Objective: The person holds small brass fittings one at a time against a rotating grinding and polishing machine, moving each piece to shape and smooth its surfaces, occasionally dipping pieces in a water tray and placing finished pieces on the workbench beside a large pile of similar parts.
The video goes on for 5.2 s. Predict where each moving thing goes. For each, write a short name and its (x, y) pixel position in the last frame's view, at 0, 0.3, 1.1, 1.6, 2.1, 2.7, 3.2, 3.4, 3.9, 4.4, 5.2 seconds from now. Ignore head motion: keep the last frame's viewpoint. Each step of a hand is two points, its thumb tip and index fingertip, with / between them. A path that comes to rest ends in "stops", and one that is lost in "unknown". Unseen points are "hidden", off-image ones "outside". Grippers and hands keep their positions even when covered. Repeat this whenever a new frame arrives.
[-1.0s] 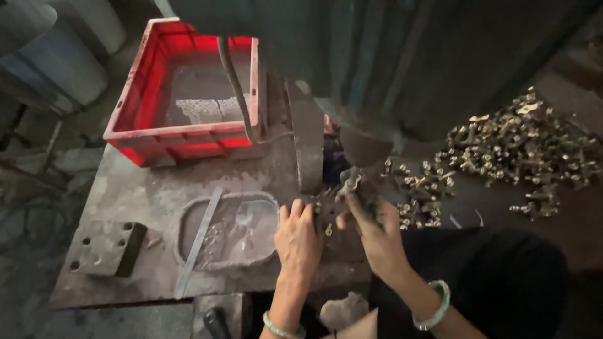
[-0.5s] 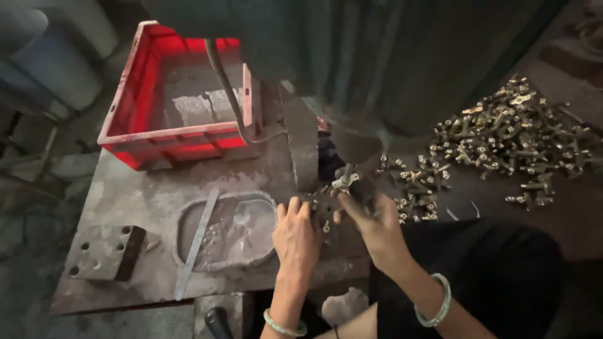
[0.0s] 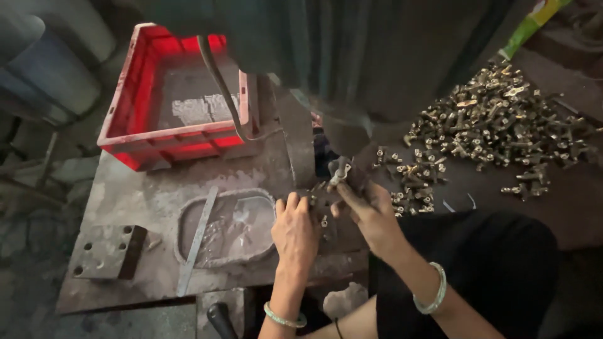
brass fitting with flat flange: (339, 174) (337, 179) (340, 173) (338, 176) (338, 175) (334, 175) (341, 179) (340, 179) (337, 203) (337, 197) (335, 185)
small brass fitting: (313, 198) (312, 203) (312, 199) (313, 202) (314, 200) (312, 200) (314, 232) (310, 193) hidden hidden hidden
left hand: (313, 220)/(307, 208) (311, 224)/(307, 207) (312, 216)/(307, 207) (313, 213)/(306, 207) (313, 214)/(307, 208) (315, 218)/(306, 205) (312, 236)/(301, 221) (313, 209)/(291, 182) (309, 215)/(310, 201) (232, 197)/(233, 181) (327, 213)/(325, 194)
right hand: (343, 190)/(336, 183) (340, 190)/(332, 185) (341, 187)/(335, 182) (341, 189)/(332, 184) (340, 186)/(331, 180) (339, 187)/(330, 176) (344, 191)/(333, 180) (346, 193)/(337, 189) (346, 221)/(344, 212) (352, 246)/(344, 241) (342, 192)/(334, 188)

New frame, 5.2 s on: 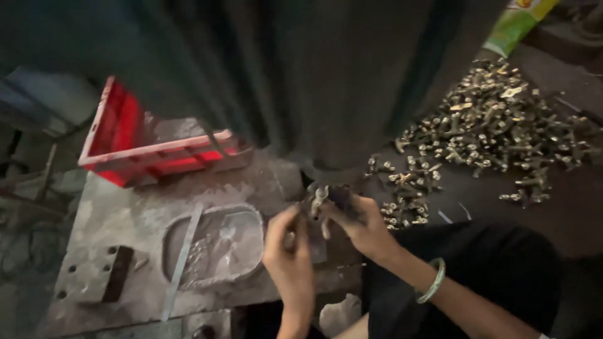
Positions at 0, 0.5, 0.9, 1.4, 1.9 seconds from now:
small brass fitting: hidden hidden hidden (343, 266) (323, 245)
left hand: (311, 230)/(309, 209) (403, 187)/(398, 175) (371, 205)/(372, 191) (340, 279)/(335, 254) (314, 270)/(319, 242)
right hand: (327, 207)/(319, 203) (324, 209)/(319, 202) (323, 212)/(318, 196) (298, 212)/(316, 209) (300, 211)/(314, 207)

